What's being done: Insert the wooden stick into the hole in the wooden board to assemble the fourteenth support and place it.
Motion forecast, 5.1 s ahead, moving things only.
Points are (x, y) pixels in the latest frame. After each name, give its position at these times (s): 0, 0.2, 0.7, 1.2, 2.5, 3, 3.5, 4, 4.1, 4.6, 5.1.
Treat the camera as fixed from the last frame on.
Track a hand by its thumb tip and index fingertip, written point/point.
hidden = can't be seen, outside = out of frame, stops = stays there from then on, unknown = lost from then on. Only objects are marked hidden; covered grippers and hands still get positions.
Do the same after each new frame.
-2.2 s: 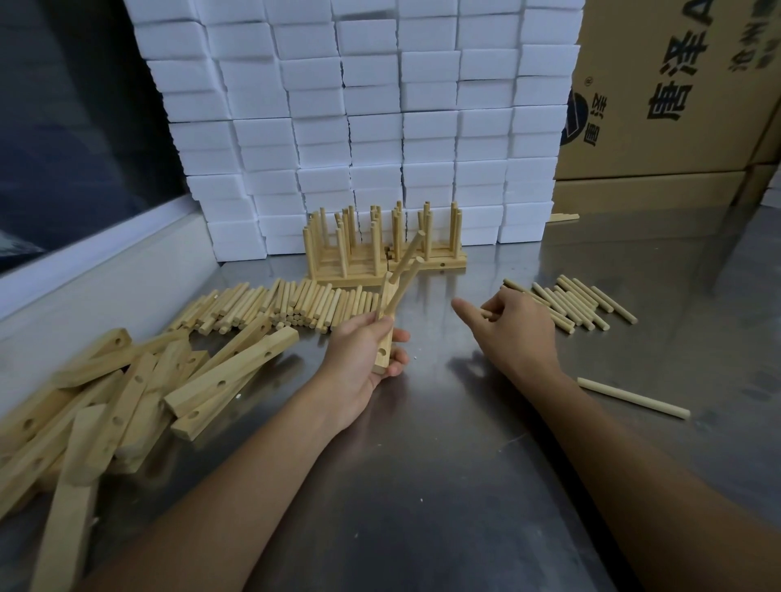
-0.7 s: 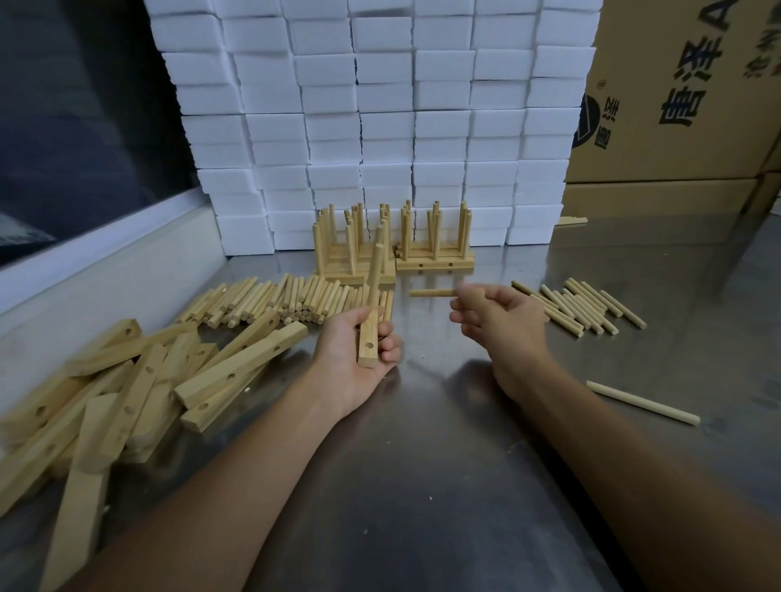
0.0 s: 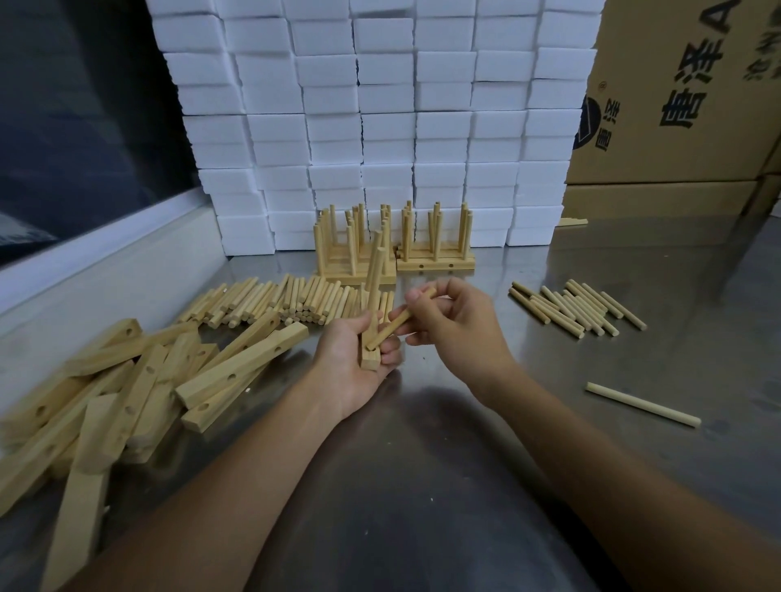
wooden board with dowels fitted: (370, 334) (371, 335) (371, 339) (372, 339) (408, 320) (401, 319) (455, 312) (438, 289) (435, 284) (431, 271) (435, 269)
short wooden dowel: (402, 319) (398, 316) (390, 310) (389, 311) (473, 288) (461, 286) (504, 286) (481, 263) (476, 258) (466, 241) (468, 239)
left hand: (376, 315)/(394, 314) (376, 314)/(400, 314) (378, 318)/(409, 308) (377, 322)/(407, 312) (392, 315)/(384, 296) (385, 316)/(376, 298) (360, 319)/(352, 304) (363, 319)/(363, 307) (364, 320)/(362, 306) (365, 317)/(367, 306) (365, 318)/(368, 308)
right hand: (412, 292)/(413, 300) (401, 294)/(407, 295) (377, 312)/(386, 317) (379, 306)/(387, 325) (474, 273)/(457, 273) (435, 313)/(434, 316) (477, 304)/(487, 321) (459, 287)/(474, 289) (455, 280)/(472, 283) (454, 265)/(473, 261) (445, 281)/(453, 282)

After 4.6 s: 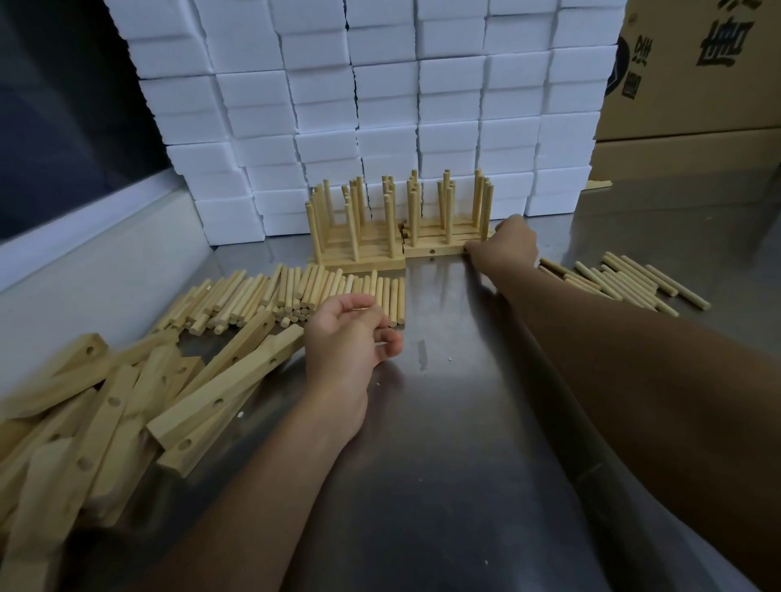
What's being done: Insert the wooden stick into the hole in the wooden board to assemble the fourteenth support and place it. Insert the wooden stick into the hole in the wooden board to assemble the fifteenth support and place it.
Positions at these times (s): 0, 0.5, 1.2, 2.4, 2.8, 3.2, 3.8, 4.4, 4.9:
drilled wooden board: (227, 385) (227, 385) (227, 385) (385, 352) (389, 352) (381, 349) stops
short wooden dowel: (578, 291) (578, 291) (578, 291) (578, 291) (578, 291) (578, 291) (578, 291) (559, 300) (509, 292)
left hand: (376, 314)/(377, 301) (376, 316)/(379, 304) (377, 297)/(388, 294) (391, 319)/(403, 304) (400, 312)/(397, 294) (379, 313)/(396, 308) (382, 308)/(395, 302) (384, 308)/(396, 301) (388, 306)/(401, 301)
right hand: (471, 243)/(491, 236) (462, 262)/(470, 262) (482, 311)/(484, 310) (480, 312)/(480, 315) (481, 313)/(480, 314) (482, 314)/(483, 310) (520, 296)/(544, 314) (551, 302)/(565, 308) (501, 294)/(500, 294)

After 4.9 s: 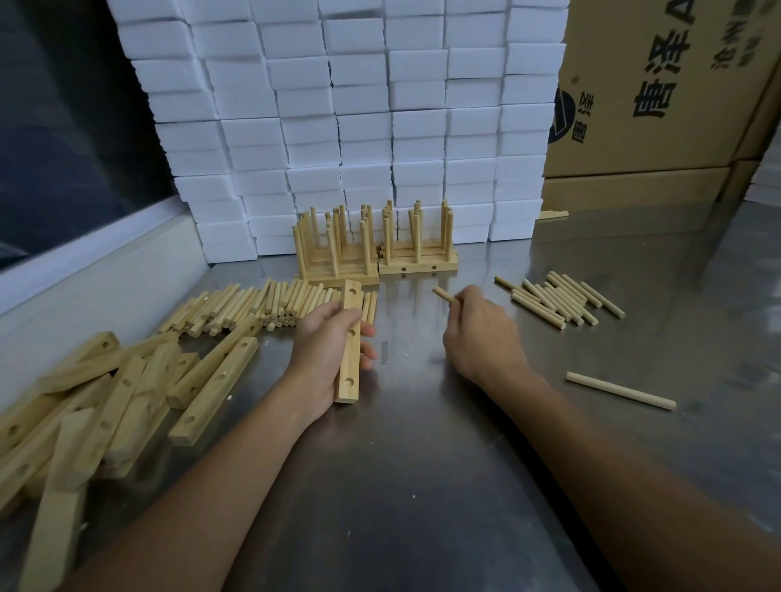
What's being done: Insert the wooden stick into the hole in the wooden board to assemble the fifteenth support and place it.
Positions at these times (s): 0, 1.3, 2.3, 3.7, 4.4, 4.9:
drilled wooden board: (349, 342) (371, 334) (367, 333) (335, 311) (365, 307) (371, 311)
short wooden dowel: (449, 298) (419, 308) (411, 309) (349, 248) (375, 238) (387, 247)
short wooden dowel: (539, 304) (539, 304) (539, 304) (523, 301) (481, 320) (429, 329)
short wooden dowel: (538, 310) (538, 310) (538, 310) (515, 306) (472, 323) (421, 332)
left hand: (356, 311)/(366, 306) (385, 308)/(393, 291) (386, 324)/(382, 284) (333, 325)/(347, 317) (365, 311)/(376, 310) (372, 327)/(381, 318)
right hand: (451, 302)/(452, 303) (408, 300)/(403, 305) (414, 306)/(413, 330) (516, 318)/(527, 322) (479, 322)/(483, 329) (431, 327)/(432, 329)

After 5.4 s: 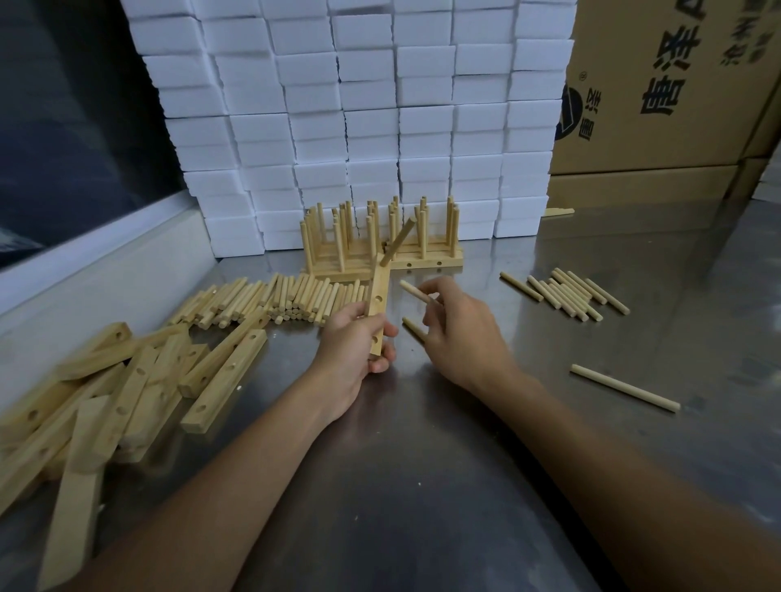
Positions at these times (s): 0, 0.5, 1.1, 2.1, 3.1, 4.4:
short wooden dowel: (398, 243) (411, 245) (429, 248) (452, 285) (453, 284) (383, 242)
short wooden dowel: (423, 297) (437, 307) (429, 304) (410, 311) (411, 310) (375, 270)
short wooden dowel: (416, 331) (416, 331) (416, 331) (416, 331) (416, 331) (503, 305)
left hand: (381, 319)/(388, 306) (385, 317)/(389, 304) (392, 320)/(397, 304) (385, 317)/(389, 278) (391, 318)/(403, 296) (354, 304)/(365, 306)
right hand: (425, 309)/(417, 287) (402, 296)/(437, 310) (412, 298)/(424, 302) (411, 303)/(402, 326) (409, 300)/(411, 329) (515, 318)/(514, 317)

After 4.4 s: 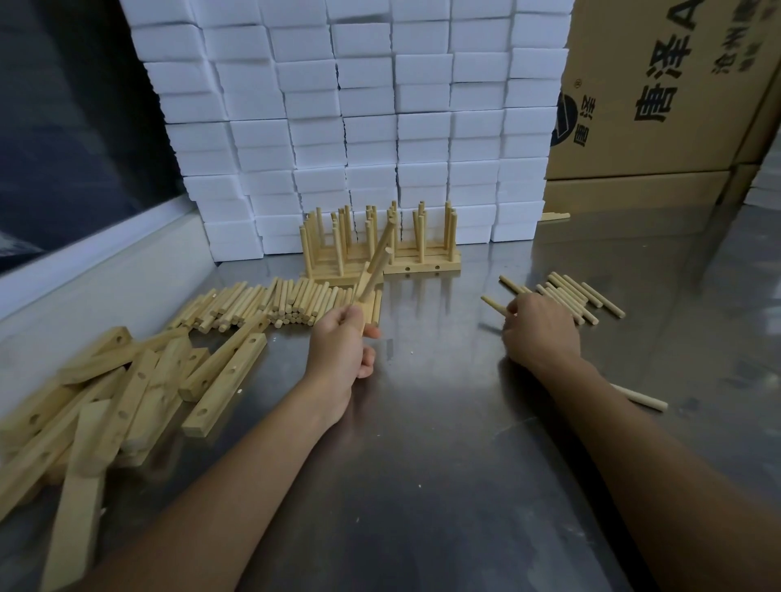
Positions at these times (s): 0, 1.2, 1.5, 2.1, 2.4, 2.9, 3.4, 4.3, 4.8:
drilled wooden board: (365, 305) (341, 317) (338, 318) (346, 317) (347, 318) (348, 314) (359, 306) (356, 310) (372, 311)
short wooden dowel: (382, 247) (368, 257) (362, 255) (379, 259) (380, 262) (387, 266) (406, 279) (350, 253) (354, 253)
short wooden dowel: (375, 275) (378, 291) (367, 287) (382, 296) (381, 299) (387, 306) (399, 320) (381, 283) (394, 274)
short wooden dowel: (500, 309) (461, 313) (375, 330) (377, 350) (361, 354) (353, 355) (369, 363) (420, 306) (438, 282)
left hand: (353, 308)/(365, 310) (348, 309)/(357, 310) (335, 296)/(362, 306) (340, 295)/(361, 309) (336, 296)/(360, 313) (342, 295)/(360, 316) (354, 298)/(365, 313) (360, 305)/(364, 301) (380, 315)/(377, 307)
right hand: (513, 321)/(511, 321) (425, 294)/(438, 321) (371, 327)/(364, 332) (364, 348)/(349, 340) (368, 352)/(356, 355) (362, 359)/(364, 357) (369, 348)/(374, 378) (421, 296)/(443, 279) (394, 322)/(393, 313)

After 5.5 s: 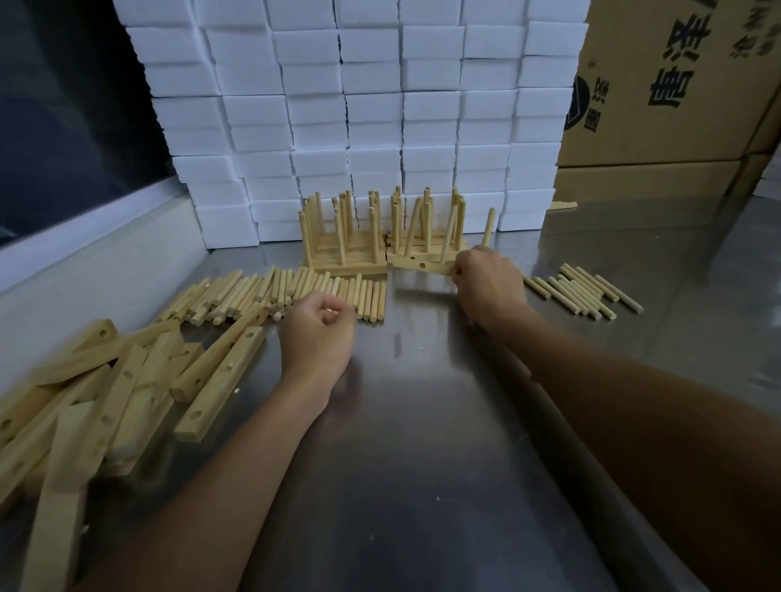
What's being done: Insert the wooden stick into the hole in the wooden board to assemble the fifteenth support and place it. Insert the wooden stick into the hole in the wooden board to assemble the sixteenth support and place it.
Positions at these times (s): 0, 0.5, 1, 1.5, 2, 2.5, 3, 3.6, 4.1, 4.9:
short wooden dowel: (412, 227) (395, 232) (400, 231) stops
short wooden dowel: (449, 234) (426, 232) (433, 232) stops
short wooden dowel: (488, 234) (460, 225) (468, 227) stops
drilled wooden board: (217, 353) (217, 353) (217, 353) (217, 353) (217, 353) (213, 352) (208, 350) (338, 273) (349, 307) (334, 313)
left hand: (343, 312)/(352, 310) (347, 314)/(358, 312) (351, 314)/(360, 312) (351, 313)/(363, 314) (341, 304)/(351, 309) (262, 322)/(242, 329) (261, 318)/(238, 310) (345, 252)/(336, 241) (346, 287)/(361, 278) (333, 304)/(351, 286)
right hand: (464, 274)/(461, 273) (452, 264)/(445, 265) (454, 269)/(450, 267) (437, 290)/(436, 275) (420, 320)/(427, 314) (425, 317)/(426, 311) (425, 318)/(427, 312) (423, 318)/(426, 310) (424, 319)/(425, 312) (376, 312)/(393, 332)

